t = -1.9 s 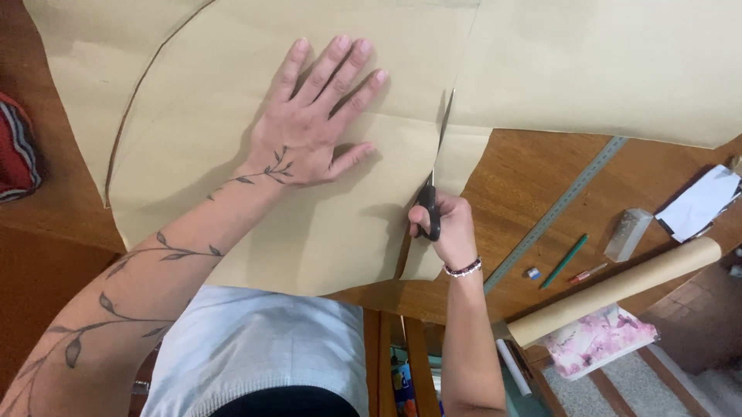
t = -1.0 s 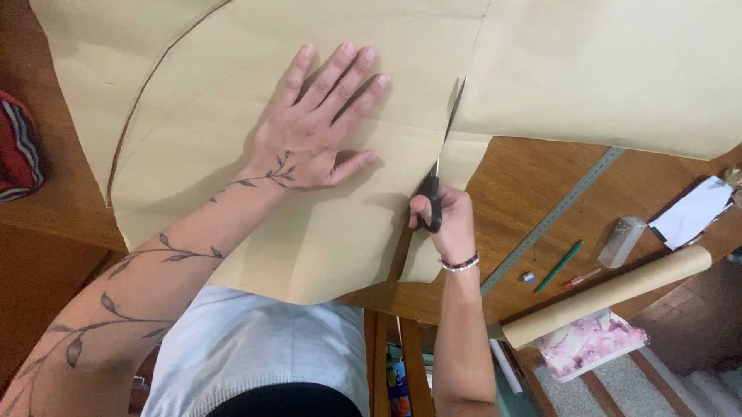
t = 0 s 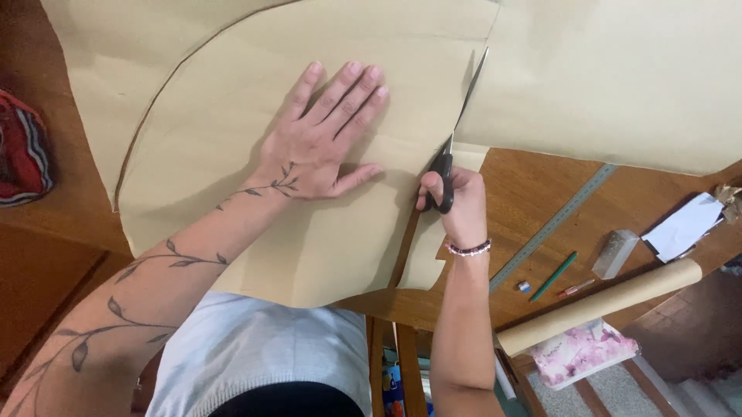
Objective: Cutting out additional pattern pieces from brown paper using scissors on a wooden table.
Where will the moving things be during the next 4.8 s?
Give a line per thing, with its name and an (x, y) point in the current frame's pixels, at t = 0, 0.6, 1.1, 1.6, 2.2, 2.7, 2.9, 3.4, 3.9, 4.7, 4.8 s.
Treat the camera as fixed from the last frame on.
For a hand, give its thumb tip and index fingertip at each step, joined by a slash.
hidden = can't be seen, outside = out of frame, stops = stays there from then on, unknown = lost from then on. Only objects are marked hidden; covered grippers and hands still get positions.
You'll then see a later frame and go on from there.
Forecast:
black-handled scissors: (450, 144) (453, 135) (458, 119) (464, 110) (477, 178) (491, 298) (422, 329) (388, 311) (492, 365) (551, 188) (546, 188)
curved brown paper pattern piece: (304, 153) (304, 153) (304, 153) (304, 153) (304, 153) (315, 208) (310, 211) (304, 229) (357, 282) (404, 252) (404, 252)
left hand: (386, 168)/(386, 87) (385, 167)/(384, 87) (383, 166)/(384, 87) (383, 167)/(384, 87) (384, 171)/(387, 87) (327, 159)/(326, 92) (306, 145)/(293, 35) (275, 142)/(260, 71) (274, 174)/(228, 98) (294, 221)/(261, 183) (300, 225)/(282, 204)
right hand: (421, 168)/(424, 193) (426, 162)/(427, 183) (430, 146)/(435, 178) (438, 136)/(439, 174) (450, 211)/(446, 225) (457, 292)/(442, 285) (368, 314)/(404, 315) (363, 310)/(391, 313) (469, 342)/(498, 361) (547, 212)/(564, 213) (542, 213)/(557, 212)

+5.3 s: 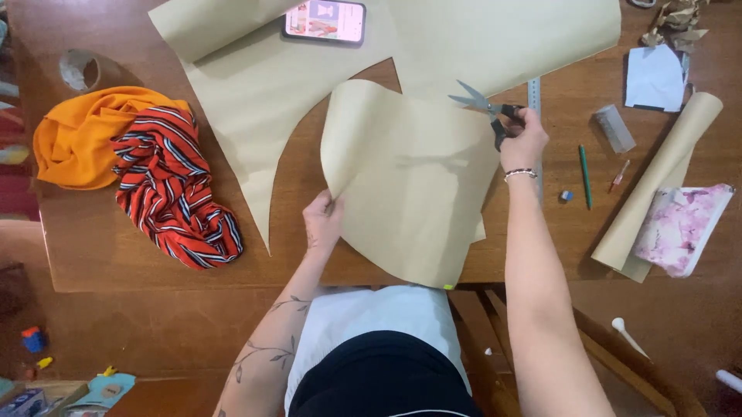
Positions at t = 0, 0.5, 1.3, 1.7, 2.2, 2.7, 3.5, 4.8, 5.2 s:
black-handled scissors: (493, 110) (473, 124) (471, 226) (483, 243) (498, 245) (461, 265) (512, 251) (521, 186) (557, 203)
curved brown paper pattern piece: (412, 180) (373, 171) (378, 167) (385, 169) (426, 180) (434, 164) (436, 197) (399, 187) (392, 154)
left hand: (342, 200)/(342, 195) (307, 192)/(297, 184) (352, 251)/(343, 240) (350, 250)/(345, 236) (353, 221)/(351, 212) (355, 203)/(346, 192) (384, 265)/(395, 265) (383, 258)/(366, 226) (346, 250)/(339, 215)
right hand: (497, 127)/(504, 116) (442, 148)/(473, 143) (438, 235)/(448, 246) (453, 243)/(459, 256) (466, 247)/(473, 262) (436, 280)/(448, 286) (468, 248)/(492, 236) (439, 222)/(464, 182) (462, 217)/(495, 189)

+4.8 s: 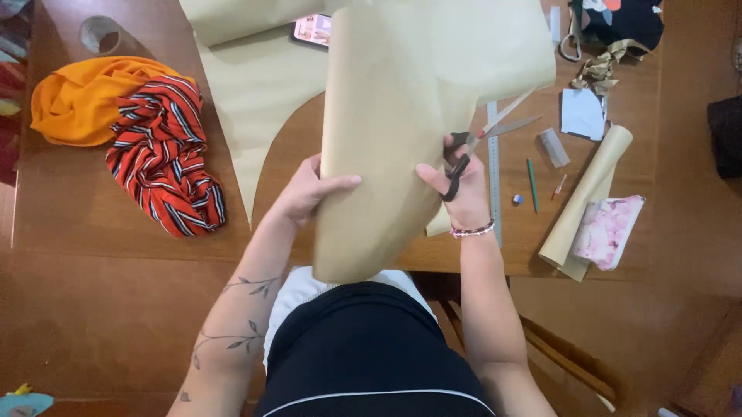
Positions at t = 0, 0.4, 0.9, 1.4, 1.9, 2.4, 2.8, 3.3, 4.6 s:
black-handled scissors: (477, 139) (502, 152) (496, 156) (466, 174) (501, 212) (453, 268) (444, 256) (437, 255) (433, 253)
curved brown paper pattern piece: (383, 139) (379, 109) (369, 103) (320, 97) (315, 128) (330, 150) (312, 152) (300, 151) (287, 139)
left hand: (367, 184)/(353, 167) (335, 180)/(333, 149) (334, 161)/(317, 147) (276, 91)/(249, 80) (237, 105)/(219, 74) (241, 106)/(229, 78) (230, 109)/(207, 89) (223, 114)/(197, 98) (218, 119)/(193, 98)
right hand: (413, 168)/(434, 138) (431, 164)/(458, 143) (436, 166)/(460, 147) (424, 193)/(442, 174) (464, 271)/(434, 234) (452, 317)/(397, 250) (460, 303)/(422, 289) (447, 301)/(434, 296) (426, 304)/(439, 301)

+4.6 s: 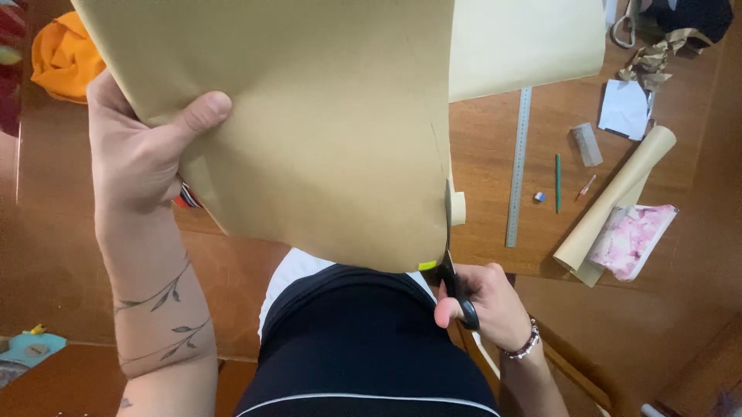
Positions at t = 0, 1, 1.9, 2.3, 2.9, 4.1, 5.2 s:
black-handled scissors: (449, 259) (454, 252) (452, 248) (450, 248) (458, 244) (456, 238) (461, 238)
curved brown paper pattern piece: (301, 127) (341, 133) (334, 130) (334, 130) (356, 132) (350, 125) (377, 130)
left hand: (223, 101)/(196, 73) (267, 127)/(248, 103) (265, 122)/(236, 92) (268, 126)/(231, 94) (294, 145)/(260, 122) (291, 142)/(253, 125) (310, 176)/(279, 157)
right hand: (437, 316)/(449, 309) (450, 314)/(446, 295) (440, 306)/(456, 298) (437, 305)/(447, 295) (445, 302)/(448, 279) (439, 295)/(455, 285) (444, 295)/(447, 275)

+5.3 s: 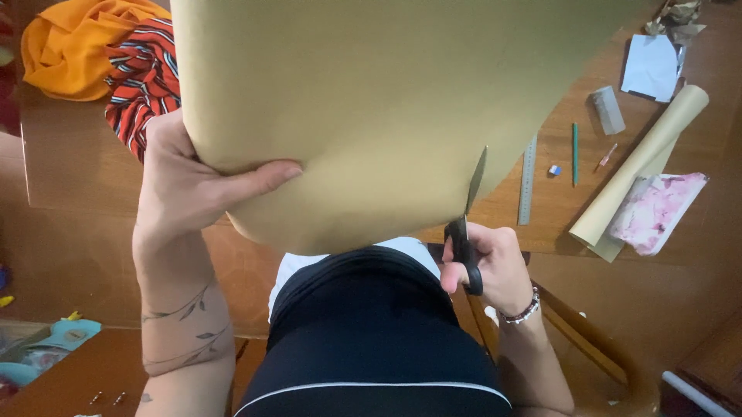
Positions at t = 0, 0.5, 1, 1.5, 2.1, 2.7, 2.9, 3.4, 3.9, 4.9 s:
black-handled scissors: (463, 222) (465, 218) (464, 212) (467, 197) (466, 192) (469, 191) (469, 190) (475, 191) stops
curved brown paper pattern piece: (365, 116) (365, 116) (382, 97) (404, 105) (406, 99) (408, 96) (404, 94) (420, 117) (416, 128) (416, 127)
left hand: (295, 170)/(262, 149) (295, 168)/(263, 143) (265, 136)/(248, 74) (302, 169)/(279, 96) (304, 172)/(281, 109) (307, 176)/(285, 106) (305, 174)/(283, 108) (319, 194)/(313, 135) (322, 200)/(319, 140) (321, 198)/(323, 137)
right hand: (443, 285)/(452, 265) (438, 277)/(456, 266) (438, 277)/(454, 265) (454, 269)/(449, 247) (446, 262)/(446, 245) (442, 261)/(452, 250) (440, 259)/(453, 251) (452, 263)/(452, 247) (451, 262)/(450, 250) (447, 259)/(450, 249)

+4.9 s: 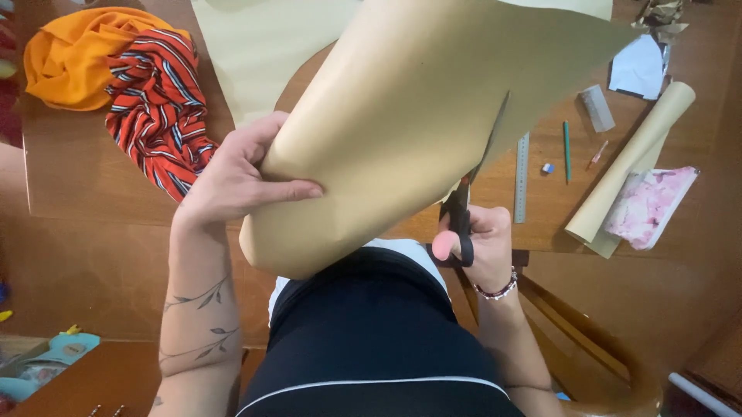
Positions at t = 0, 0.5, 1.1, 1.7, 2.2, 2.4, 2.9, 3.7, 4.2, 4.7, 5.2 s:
black-handled scissors: (465, 185) (477, 185) (473, 180) (472, 179) (480, 185) (478, 186) (476, 134) (489, 145) (535, 145) (496, 170) (475, 183)
curved brown paper pattern piece: (406, 122) (405, 149) (400, 150) (399, 149) (404, 158) (404, 159) (384, 133) (374, 129) (450, 217) (414, 142) (333, 147)
tapered brown paper scrap: hidden hidden hidden (533, 109) (540, 116) (539, 113) (517, 139) (490, 172) stops
left hand: (316, 192)/(317, 134) (333, 204)/(342, 150) (337, 204)/(347, 153) (343, 205)/(351, 156) (347, 209)/(359, 161) (350, 209)/(362, 162) (354, 172)/(352, 130) (343, 137)/(338, 123) (427, 219)/(443, 109) (352, 131)/(350, 113) (278, 158)/(266, 149)
right hand: (441, 249)/(444, 242) (443, 249)/(440, 227) (440, 238)/(441, 230) (439, 233)/(444, 232) (446, 230)/(446, 231) (446, 228)/(448, 232) (458, 155)/(442, 185) (433, 175)/(442, 144) (474, 197)/(484, 183) unknown

